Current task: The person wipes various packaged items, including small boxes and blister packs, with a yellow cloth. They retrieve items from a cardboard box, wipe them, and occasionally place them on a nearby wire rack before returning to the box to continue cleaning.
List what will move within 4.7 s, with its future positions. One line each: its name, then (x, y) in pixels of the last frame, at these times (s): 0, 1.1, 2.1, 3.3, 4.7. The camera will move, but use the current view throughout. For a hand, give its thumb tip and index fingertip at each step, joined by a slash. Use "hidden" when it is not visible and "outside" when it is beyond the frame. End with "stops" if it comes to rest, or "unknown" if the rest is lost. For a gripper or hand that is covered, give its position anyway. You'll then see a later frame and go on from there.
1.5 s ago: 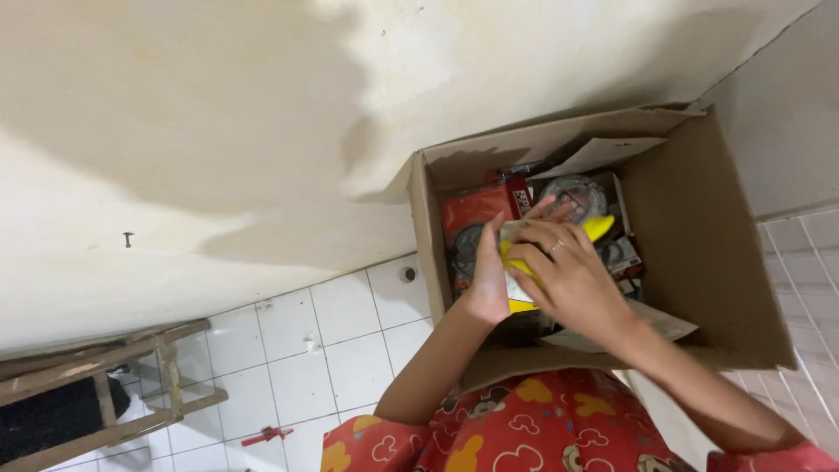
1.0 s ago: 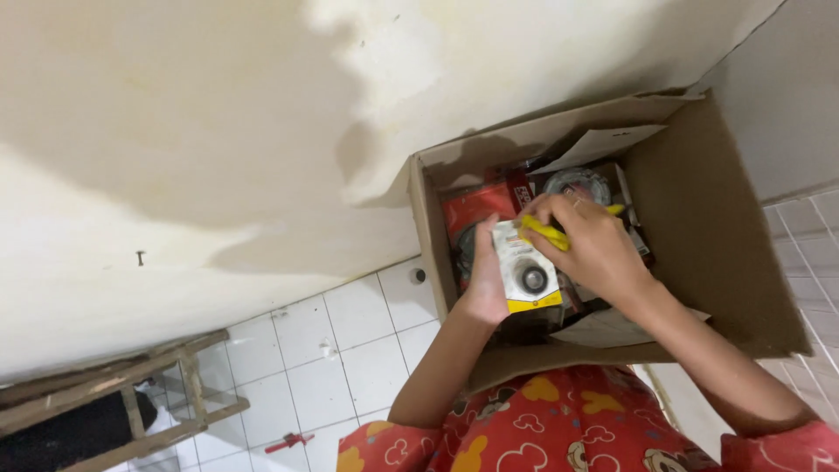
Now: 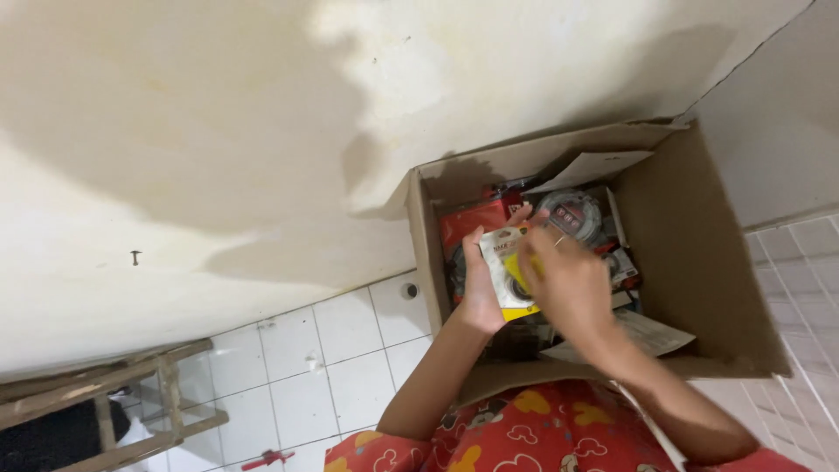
yellow and black cloth: (527, 270) (560, 263) (516, 247) (585, 244) (526, 224)
white and yellow bearing blister pack: (511, 273) (526, 273) (530, 283) (529, 279) (521, 262)
left hand: (477, 228)/(525, 207) (485, 225)/(529, 208) (491, 232)/(541, 217) (494, 228)/(533, 230) (475, 224)/(513, 218)
right hand: (521, 251)/(530, 255) (544, 248)/(564, 256) (500, 236)/(516, 237) (509, 226)/(514, 221) (510, 209)/(521, 215)

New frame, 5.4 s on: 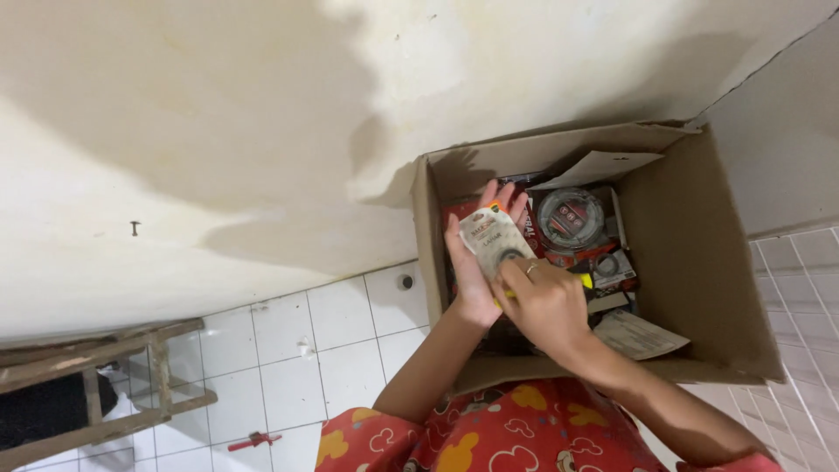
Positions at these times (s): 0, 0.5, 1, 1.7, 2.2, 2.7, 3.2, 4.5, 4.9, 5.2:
yellow and black cloth: (544, 286) (550, 234) (553, 291) (538, 321) (537, 271) (513, 279) (538, 228) (520, 224) (519, 227) (503, 278)
white and yellow bearing blister pack: (498, 246) (519, 276) (500, 263) (488, 251) (494, 260) (502, 245) (514, 270) (523, 272) (512, 272) (487, 251)
left hand: (446, 215)/(489, 181) (471, 217)/(524, 206) (445, 226)/(490, 199) (471, 234)/(491, 207) (443, 239)/(496, 216) (456, 238)/(499, 218) (467, 240)/(516, 227) (485, 226)/(525, 227) (473, 225)/(519, 224) (447, 215)/(497, 212)
right hand: (504, 269)/(514, 280) (506, 220)/(518, 230) (535, 270)/(553, 276) (518, 304)/(520, 301) (515, 258)/(527, 263) (495, 250)/(508, 260) (514, 218)/(522, 224) (496, 207)/(509, 217) (487, 207)/(502, 218) (493, 259)/(503, 264)

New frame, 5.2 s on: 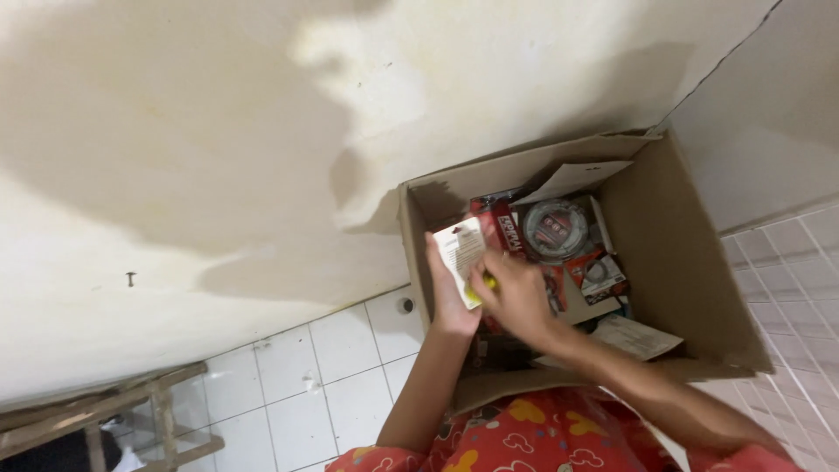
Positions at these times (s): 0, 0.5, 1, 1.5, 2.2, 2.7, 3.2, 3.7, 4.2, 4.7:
yellow and black cloth: (482, 286) (542, 259) (488, 252) (495, 266) (486, 238) (456, 239) (474, 227) (470, 279) (509, 249) (502, 309)
white and yellow bearing blister pack: (465, 261) (484, 279) (484, 277) (477, 262) (475, 263) (476, 265) (477, 267) (486, 244) (494, 262) (490, 257)
left hand: (423, 230)/(472, 223) (451, 238)/(490, 236) (460, 244)/(492, 236) (432, 234)/(485, 220) (433, 228)/(482, 210) (443, 239)/(481, 210) (446, 237)/(487, 212) (447, 232)/(491, 212) (458, 230)/(500, 217) (453, 225)/(497, 212)
right hand: (471, 268)/(481, 272) (465, 231)/(478, 236) (476, 252)/(488, 229) (486, 269)/(492, 249) (479, 240)/(486, 228) (469, 234)/(475, 215) (467, 231)/(472, 216) (466, 272)/(470, 258) (499, 260)/(504, 241) (493, 293)/(496, 283)

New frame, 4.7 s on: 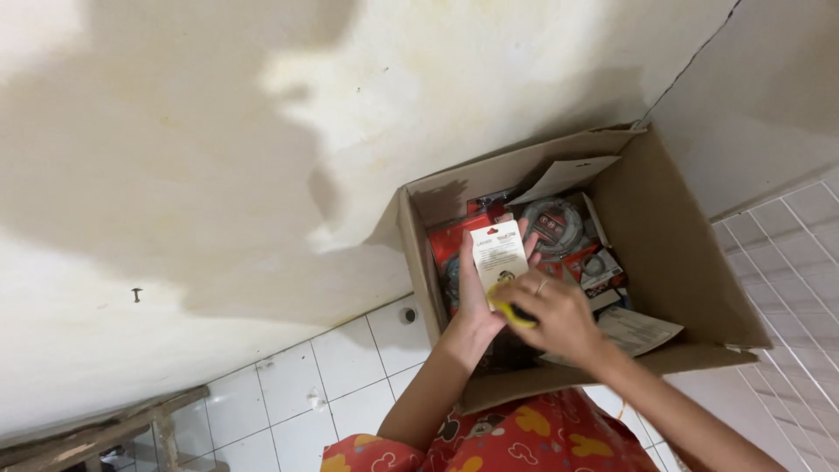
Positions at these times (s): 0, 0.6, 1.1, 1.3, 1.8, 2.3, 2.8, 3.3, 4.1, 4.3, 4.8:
yellow and black cloth: (515, 312) (535, 307) (542, 303) (565, 317) (575, 313) (509, 318) (488, 272) (522, 261) (525, 281) (526, 334) outside
white and yellow bearing blister pack: (501, 261) (500, 263) (499, 262) (524, 248) (497, 271) (498, 267) (517, 304) (516, 286) (506, 286) (500, 277) hidden
left hand: (463, 231)/(505, 216) (454, 232)/(496, 211) (462, 232)/(503, 215) (479, 236)/(508, 221) (453, 240)/(486, 212) (440, 236)/(502, 221) (477, 241)/(520, 238) (481, 233)/(524, 234) (467, 242)/(523, 229) (453, 238)/(498, 225) unknown
right hand: (504, 297)/(507, 287) (525, 293)/(526, 288) (536, 300)/(531, 281) (542, 293)/(547, 276) (559, 287)/(562, 268) (502, 318)/(507, 297) (500, 278)/(494, 258) (505, 268)/(516, 254) (516, 269)/(532, 271) (511, 332)/(530, 322) outside

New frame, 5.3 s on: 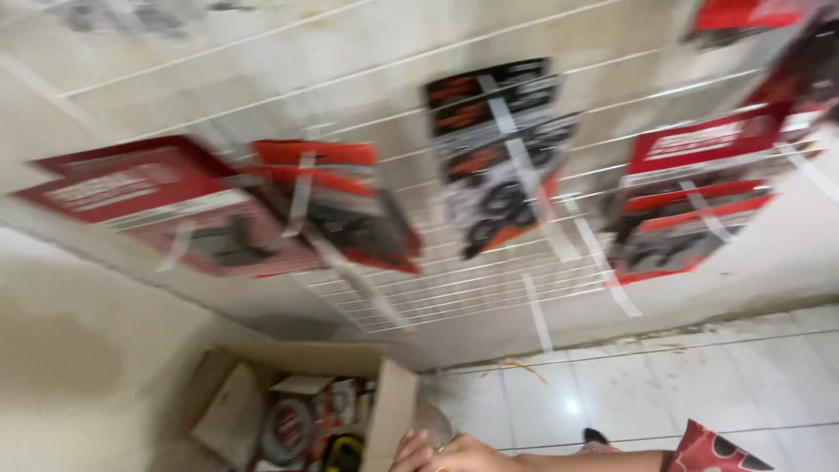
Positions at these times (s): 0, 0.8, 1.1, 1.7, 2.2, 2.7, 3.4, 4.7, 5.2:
yellow and black cloth: (345, 454) (345, 454) (345, 454) (345, 454) (345, 454) (345, 454) (345, 454) (383, 212) (370, 205)
white and yellow bearing blister pack: hidden (767, 322) (779, 312) (800, 251) (794, 245) hidden hidden hidden hidden
left hand: (431, 461)/(427, 452) (790, 394)/(780, 322) (802, 370)/(793, 302) (830, 322)/(820, 259) (818, 331)/(803, 272) (630, 399)/(644, 396) (388, 295)/(402, 285) (387, 275)/(385, 286) (403, 244)/(405, 230)
right hand: outside (808, 317)/(788, 313) (821, 310)/(797, 305) (825, 255)/(814, 238) (814, 270)/(806, 260) (681, 395)/(664, 405) (497, 276)/(485, 278) (418, 212)/(418, 189) (410, 205)/(408, 181)

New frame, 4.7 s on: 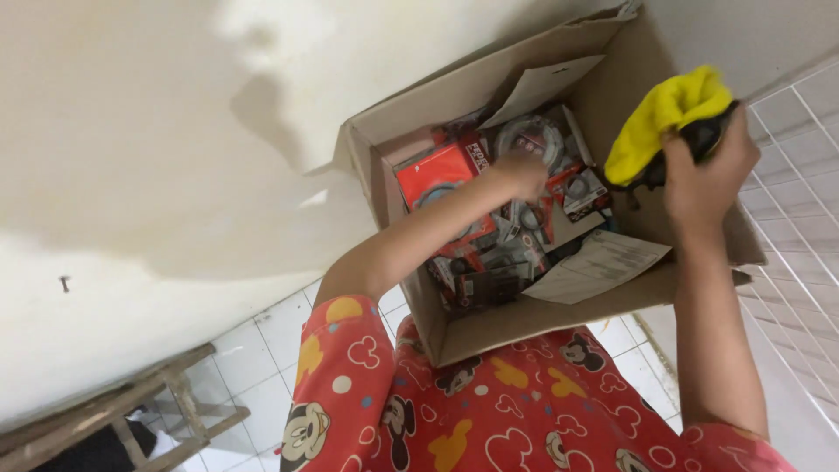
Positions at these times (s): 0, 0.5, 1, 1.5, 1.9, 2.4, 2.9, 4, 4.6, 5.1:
yellow and black cloth: (669, 125) (685, 115) (695, 112) (593, 223) (508, 248) (492, 258) (489, 243) (521, 226) (486, 94) (520, 87)
orange, black and white parts package: (581, 191) (581, 191) (575, 125) (520, 235) (481, 266) (472, 256) (488, 273) (463, 232) (458, 146) (450, 127)
left hand: (529, 182)/(520, 192) (550, 148)/(560, 133) (561, 109)/(580, 86) (490, 239)/(484, 209) (446, 224)/(491, 207) (433, 218)/(467, 200) (443, 227)/(481, 217) (427, 219)/(433, 188) (400, 119)/(458, 76) (390, 123)/(430, 68)
right hand: (670, 135)/(699, 102) (689, 124)/(714, 87) (734, 112)/(750, 79) (603, 235)/(606, 193) (495, 268)/(497, 236) (483, 278)/(490, 251) (473, 257)/(471, 223) (516, 236)/(510, 205) (484, 122)/(471, 72) (514, 89)/(505, 50)

